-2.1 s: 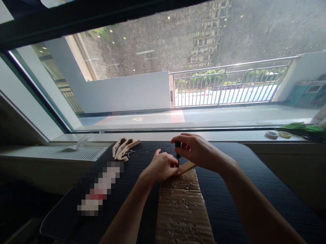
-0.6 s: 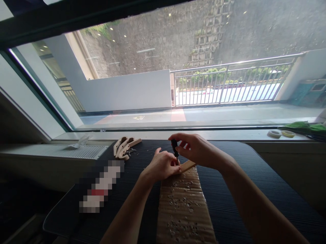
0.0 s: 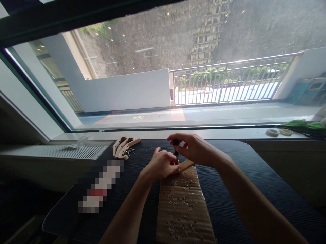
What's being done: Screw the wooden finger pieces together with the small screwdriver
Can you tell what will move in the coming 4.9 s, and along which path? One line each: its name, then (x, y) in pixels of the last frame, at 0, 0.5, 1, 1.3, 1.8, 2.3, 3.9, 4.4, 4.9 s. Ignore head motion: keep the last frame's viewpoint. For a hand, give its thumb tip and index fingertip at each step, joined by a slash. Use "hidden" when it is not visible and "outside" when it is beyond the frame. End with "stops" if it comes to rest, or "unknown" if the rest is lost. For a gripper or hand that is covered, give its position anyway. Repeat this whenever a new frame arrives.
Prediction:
left hand: (181, 168)/(179, 171) (181, 168)/(179, 171) (179, 167)/(178, 167) (167, 173)/(169, 163) (169, 167)/(171, 150) (175, 167)/(180, 168) unknown
right hand: (177, 147)/(169, 141) (177, 149)/(169, 142) (175, 146)/(171, 141) (175, 147)/(171, 141) (176, 147)/(171, 142) (176, 147)/(173, 142) (173, 152)/(171, 151) (180, 151)/(175, 151) (179, 152)/(175, 152)

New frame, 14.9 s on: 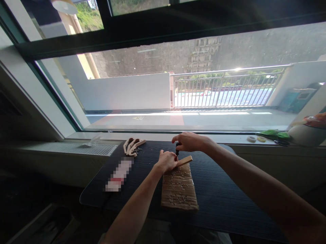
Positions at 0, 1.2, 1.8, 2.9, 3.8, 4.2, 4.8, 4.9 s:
left hand: (179, 161)/(177, 165) (178, 161)/(177, 164) (177, 161)/(177, 164) (176, 166)/(174, 166) (177, 164)/(176, 164) (171, 167)/(164, 151) (168, 166)/(163, 155) (168, 165)/(163, 155)
right hand: (178, 147)/(173, 145) (179, 147)/(175, 146) (179, 147)/(174, 145) (181, 147)/(176, 147) (181, 154)/(180, 158) (180, 151)/(177, 154) stops

